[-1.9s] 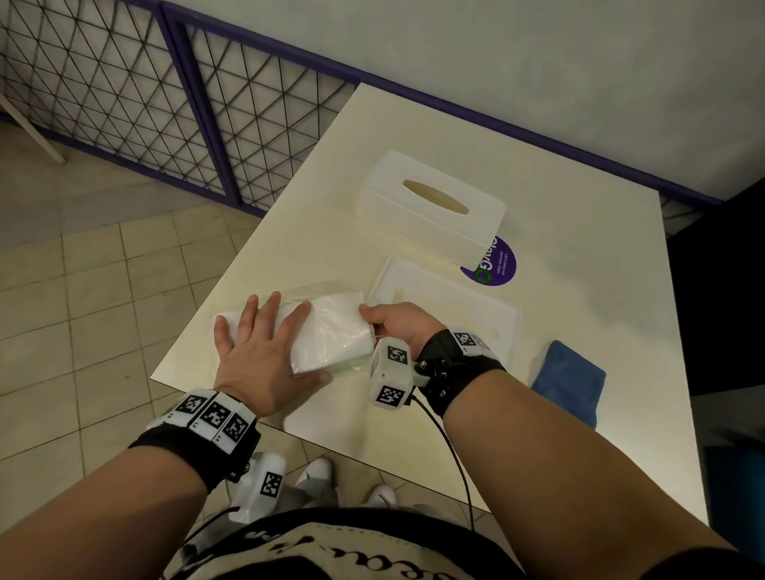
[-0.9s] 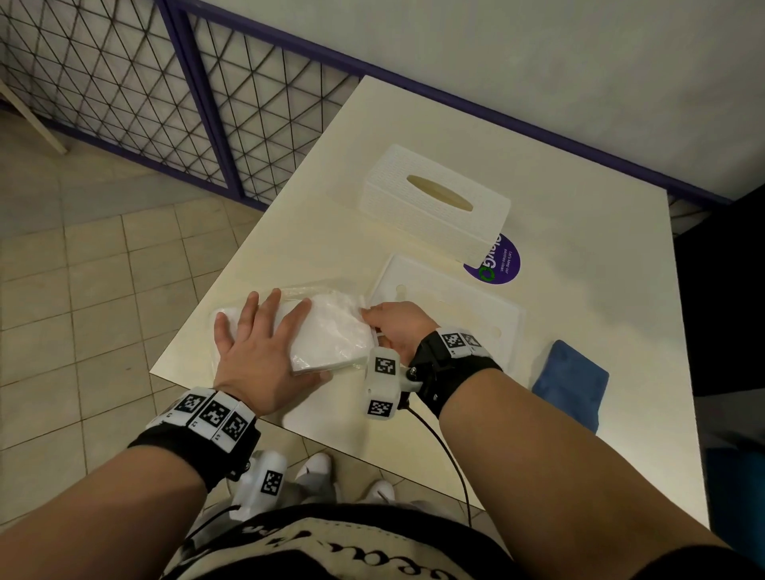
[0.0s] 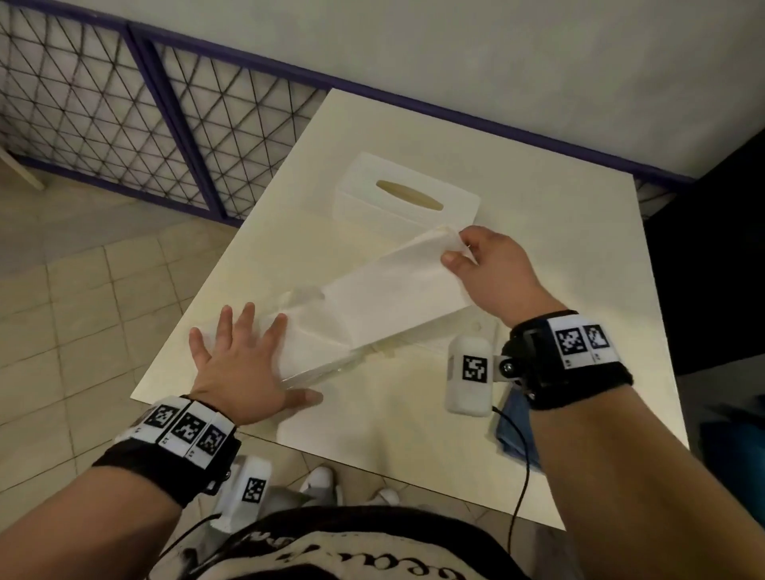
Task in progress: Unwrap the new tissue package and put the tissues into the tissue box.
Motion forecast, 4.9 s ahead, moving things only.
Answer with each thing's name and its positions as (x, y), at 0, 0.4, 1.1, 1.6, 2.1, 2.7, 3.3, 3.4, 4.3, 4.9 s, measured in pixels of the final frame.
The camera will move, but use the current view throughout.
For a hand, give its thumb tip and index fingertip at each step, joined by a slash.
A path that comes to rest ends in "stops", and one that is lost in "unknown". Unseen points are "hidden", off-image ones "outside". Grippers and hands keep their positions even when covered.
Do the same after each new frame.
clear plastic tissue wrapper: (285, 340) (278, 331) (267, 315) (267, 315) (267, 315) (258, 344) (258, 340) (262, 336) (240, 324) (240, 324)
stack of white tissues: (394, 288) (458, 259) (433, 296) (452, 293) (446, 313) stops
stack of white tissues: hidden hidden hidden hidden hidden (273, 334) (281, 304) (299, 286) (453, 298) (460, 287)
left hand: (325, 384)/(281, 306) (408, 276)/(400, 241) (387, 300)/(383, 280) (405, 286)/(390, 271) (326, 336)/(300, 261) (292, 402)/(264, 302) (280, 395)/(236, 294) (283, 398)/(239, 293) (398, 306)/(399, 274) (407, 279)/(391, 265)
right hand: (444, 251)/(450, 244) (518, 257)/(518, 254) (472, 312)/(491, 297) (494, 298)/(504, 292) (410, 286)/(403, 279) (312, 318)/(325, 301) (322, 262)/(337, 240) (343, 245)/(357, 225) (485, 319)/(502, 291) (504, 291)/(529, 269)

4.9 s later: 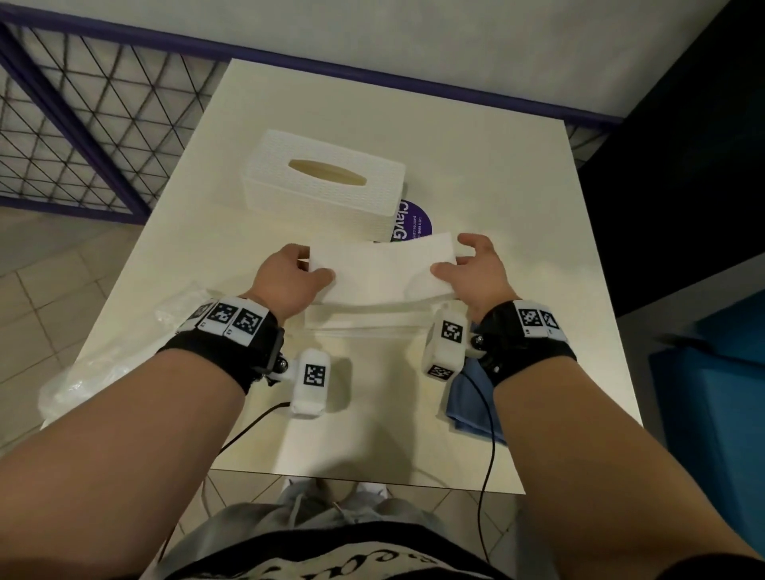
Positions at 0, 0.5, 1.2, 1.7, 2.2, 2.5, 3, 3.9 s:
clear plastic tissue wrapper: (132, 352) (132, 352) (129, 392) (111, 379) (135, 348) stops
stack of white tissues: (381, 270) (358, 294) (358, 294) (358, 294) (358, 294) (358, 294) hidden hidden
stack of white tissues: hidden hidden (171, 375) (183, 328) (307, 224) (372, 245) (385, 282) (372, 288)
left hand: (330, 268)/(314, 254) (242, 262)/(235, 239) (195, 441)/(154, 332) (193, 424)/(137, 321) (258, 266)/(202, 209) (313, 243)/(307, 226) (330, 281)/(324, 259) (314, 284)/(304, 280)
right hand: (435, 265)/(460, 237) (383, 258)/(390, 233) (197, 366)/(209, 334) (210, 278)/(217, 248) (369, 198)/(372, 177) (431, 245)/(445, 231) (442, 280)/(445, 251) (440, 280)/(442, 289)

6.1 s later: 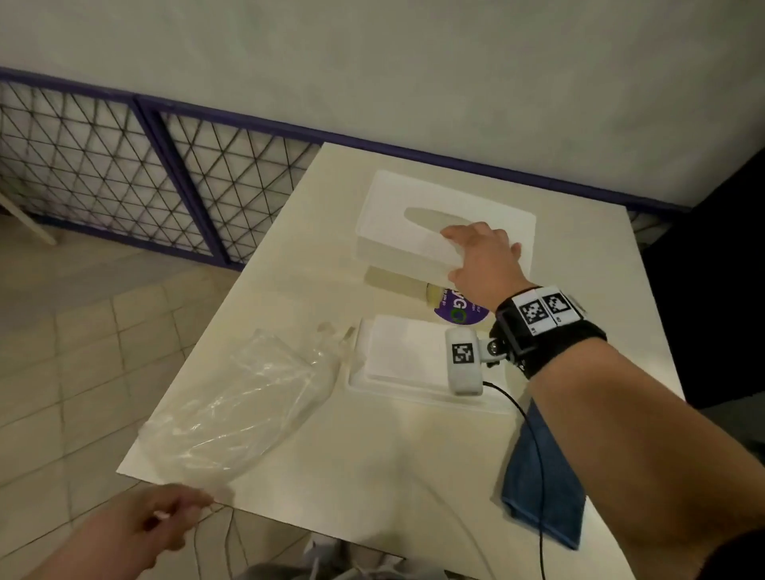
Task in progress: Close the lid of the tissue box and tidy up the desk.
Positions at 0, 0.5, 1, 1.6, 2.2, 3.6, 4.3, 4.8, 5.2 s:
white tissue box cover with oval slot: hidden (454, 333) (432, 348) (433, 352) (432, 351) (437, 338) stops

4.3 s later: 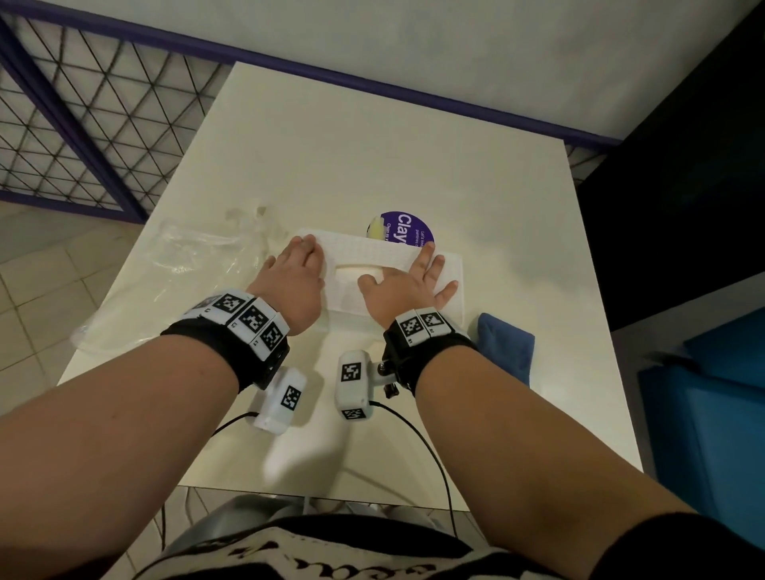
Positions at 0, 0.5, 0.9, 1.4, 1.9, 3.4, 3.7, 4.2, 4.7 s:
white tissue box cover with oval slot: (375, 281) (374, 281) (373, 281) (378, 280) (384, 254) stops
clear plastic tissue wrapper: (174, 279) (174, 279) (174, 279) (174, 279) (174, 279) (361, 303) (373, 325) (380, 350) (382, 343)
stack of white tissues: (362, 277) (362, 277) (362, 277) (381, 275) (389, 245) hidden (388, 249) stops
left hand: (315, 277)/(314, 242) (315, 277)/(314, 243) (315, 277)/(313, 243) (314, 310)/(310, 281) (304, 289)/(322, 240) (319, 306)/(333, 284) (328, 318)/(338, 309) (322, 288)/(345, 283) (345, 346)/(352, 320)
right hand: (370, 280)/(384, 270) (373, 275)/(375, 270) (387, 254)/(394, 253) (437, 316)/(446, 296) (440, 291)/(446, 269) (401, 310)/(401, 281) (426, 317)/(416, 308) (421, 347)/(411, 338) (414, 357)/(413, 315)

